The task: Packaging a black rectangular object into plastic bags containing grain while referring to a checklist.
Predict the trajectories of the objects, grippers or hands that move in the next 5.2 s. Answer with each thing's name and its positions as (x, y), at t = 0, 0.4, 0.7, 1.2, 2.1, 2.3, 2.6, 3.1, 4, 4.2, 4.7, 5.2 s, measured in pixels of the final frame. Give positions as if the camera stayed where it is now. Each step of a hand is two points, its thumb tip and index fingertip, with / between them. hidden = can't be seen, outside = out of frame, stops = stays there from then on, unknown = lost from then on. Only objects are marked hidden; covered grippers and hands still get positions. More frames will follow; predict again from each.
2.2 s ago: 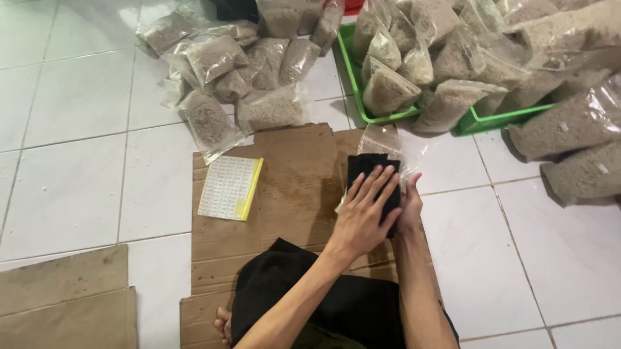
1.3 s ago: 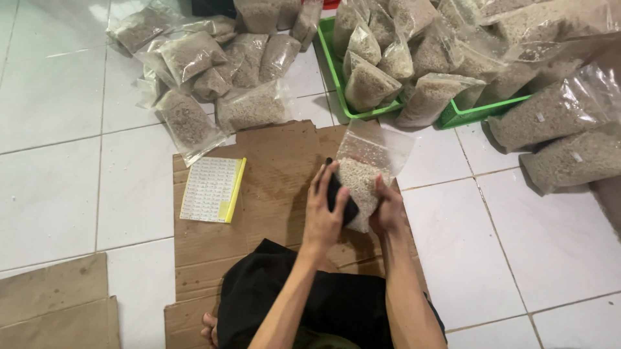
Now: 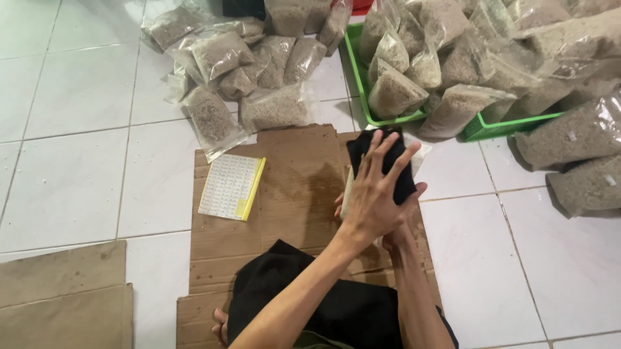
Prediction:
black folded cloth: (381, 163) (397, 199) (406, 170) (356, 200) (447, 237) (465, 240) (317, 185) (369, 197) (308, 190) (325, 189) (361, 194) (343, 222)
clear zip bag of pale grain: (376, 176) (418, 170) (378, 177) (435, 182) (464, 187) (475, 194) (472, 198) (463, 199) (426, 189) (417, 205) (391, 213) (351, 190)
left hand: (425, 184)/(419, 144) (413, 235)/(429, 194) (443, 194)/(449, 151) (352, 192)/(364, 179) (411, 237)/(404, 215) (429, 244)/(421, 218) (324, 194)/(311, 187) (365, 231)/(365, 199) (309, 201)/(302, 191) (324, 202)/(317, 189) (361, 206)/(353, 191) (335, 208)/(324, 186)
right hand: (402, 178)/(414, 171) (414, 185)/(416, 177) (425, 217)/(420, 206) (442, 240)/(426, 225) (476, 204)/(439, 176) (479, 205)/(440, 175) (474, 204)/(439, 172) (456, 201)/(433, 170) (431, 206)/(419, 177) (414, 200)/(404, 175) (400, 187)/(390, 188) (364, 215)/(370, 177)

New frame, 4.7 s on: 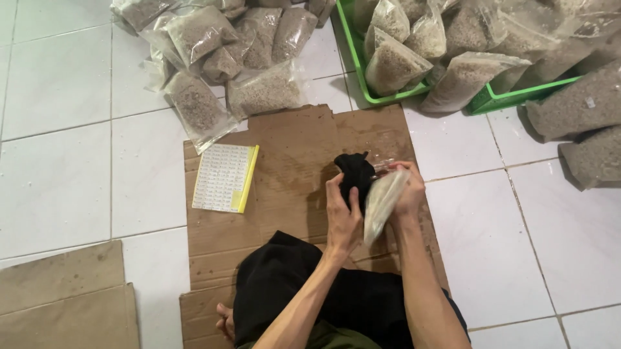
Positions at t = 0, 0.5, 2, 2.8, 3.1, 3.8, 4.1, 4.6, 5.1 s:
black folded cloth: (355, 177) (337, 207) (291, 174) (303, 173) (308, 171) (358, 183) (377, 184) (530, 152) (491, 142)
clear zip bag of pale grain: (384, 202) (342, 177) (352, 177) (352, 170) stops
left hand: (355, 190)/(346, 174) (328, 193)/(316, 170) (278, 177)/(270, 173) (290, 175)/(285, 171) (296, 173)/(291, 168) (341, 179)/(339, 177) (355, 185)/(356, 178) (338, 178)/(336, 169) (333, 176)/(331, 167)
right hand: (396, 167)/(385, 169) (359, 199)/(364, 158) (354, 186)/(371, 176) (440, 178)/(486, 129) (448, 183)/(473, 135) (365, 188)/(374, 157) (385, 180)/(394, 164) (513, 143)/(513, 120) (487, 133)/(495, 103)

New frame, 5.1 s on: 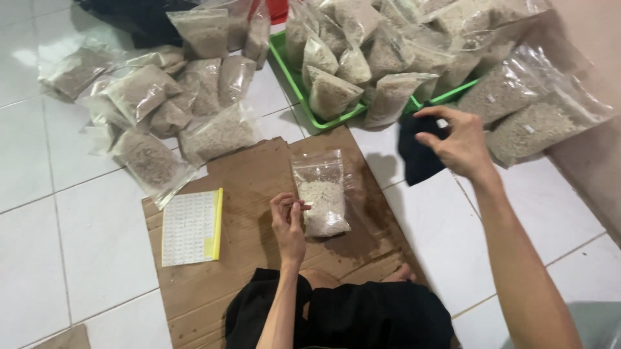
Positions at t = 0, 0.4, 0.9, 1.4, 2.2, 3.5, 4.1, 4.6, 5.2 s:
black folded cloth: (423, 147) (318, 197) (310, 187) (309, 185) (304, 187) (300, 196) (312, 196) (311, 193) (308, 174)
left hand: (297, 203)/(293, 195) (286, 211)/(284, 199) (292, 215)/(289, 197) (288, 209)/(285, 196) (304, 202)/(297, 188) (306, 201)/(294, 195) (305, 206)/(303, 196) (283, 200)/(277, 191) (266, 196)/(272, 192)
right hand: (419, 141)/(418, 116) (325, 191)/(322, 176) (302, 211)/(295, 191) (331, 162)/(320, 151) (334, 184)/(331, 176) (327, 182)/(327, 187) (381, 178)/(412, 160) (299, 211)/(298, 183) (294, 193)/(297, 166)

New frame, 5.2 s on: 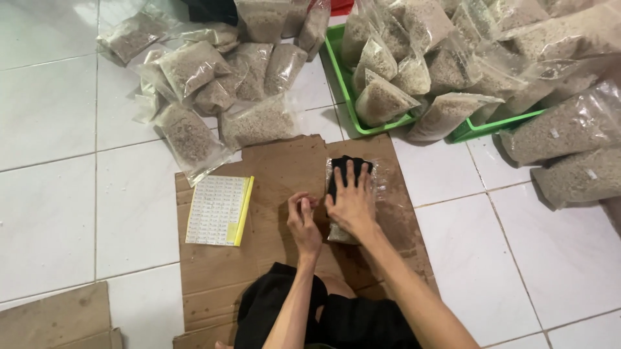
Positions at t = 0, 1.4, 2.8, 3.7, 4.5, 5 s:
black folded cloth: (349, 182) (364, 207) (288, 224) stops
left hand: (304, 198)/(310, 195) (312, 207)/(311, 186) (244, 221)/(221, 212) outside (338, 210)/(326, 196) (206, 253)/(198, 247)
right hand: (329, 198)/(337, 171) (357, 217)/(357, 190) (287, 244)/(276, 219) outside (362, 222)/(361, 191) (246, 243)/(244, 235)

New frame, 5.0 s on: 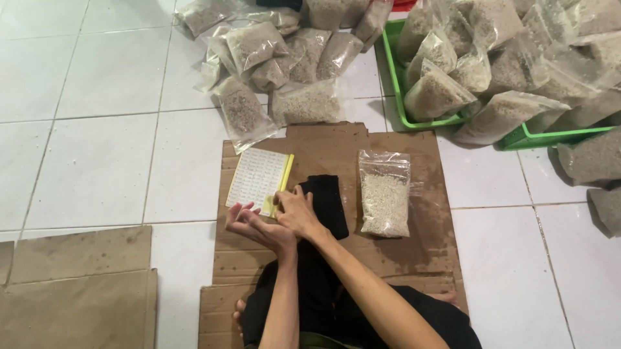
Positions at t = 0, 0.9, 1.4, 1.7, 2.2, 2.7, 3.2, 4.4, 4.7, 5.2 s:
white and yellow label sheet: (259, 181) (391, 148) (393, 149) (394, 151) (394, 152) (396, 158) (404, 158) stops
left hand: (244, 209)/(237, 204) (371, 194)/(360, 184) (370, 194)/(360, 185) (370, 192)/(360, 188) (369, 192)/(361, 191) (368, 192)/(361, 192) (370, 191)/(363, 190) (368, 191)/(363, 192) (366, 191)/(365, 190) (361, 191)/(363, 192)
right hand: (277, 213)/(276, 206) (384, 192)/(397, 173) (376, 193)/(390, 172) (373, 195)/(389, 169) (369, 193)/(386, 171) (366, 195)/(383, 174) (370, 193)/(387, 175) (372, 193)/(386, 179) (372, 193)/(388, 179) (378, 188)/(391, 174)

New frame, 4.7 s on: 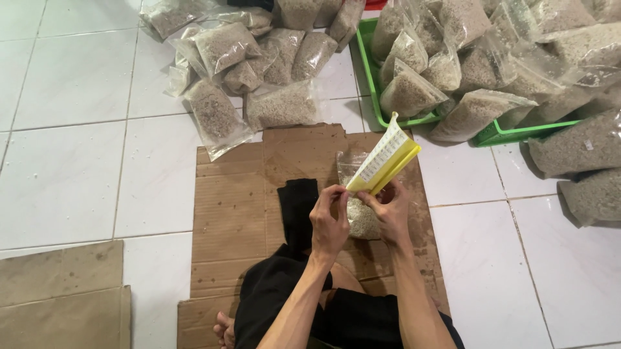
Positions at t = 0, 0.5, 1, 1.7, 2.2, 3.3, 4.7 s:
clear zip bag of pale grain: (363, 206) (363, 206) (363, 206) (363, 206) (363, 206) (363, 206) (377, 197)
white and yellow label sheet: (383, 159) (385, 159) (315, 170) (270, 180) stops
small white sticker: hidden hidden hidden (365, 189) (369, 186) (370, 185) (378, 198)
left hand: (347, 193)/(346, 191) (342, 192)/(344, 193) (288, 199)/(289, 198) (366, 191)/(361, 193) (365, 187)/(361, 188) (365, 182)/(349, 170) (379, 196)/(350, 162)
right hand: (354, 194)/(369, 179) (359, 189)/(371, 174) (301, 193)/(311, 164) (380, 191)/(385, 182) (371, 187)/(376, 183) (368, 191)/(377, 186) (379, 202)/(401, 181)

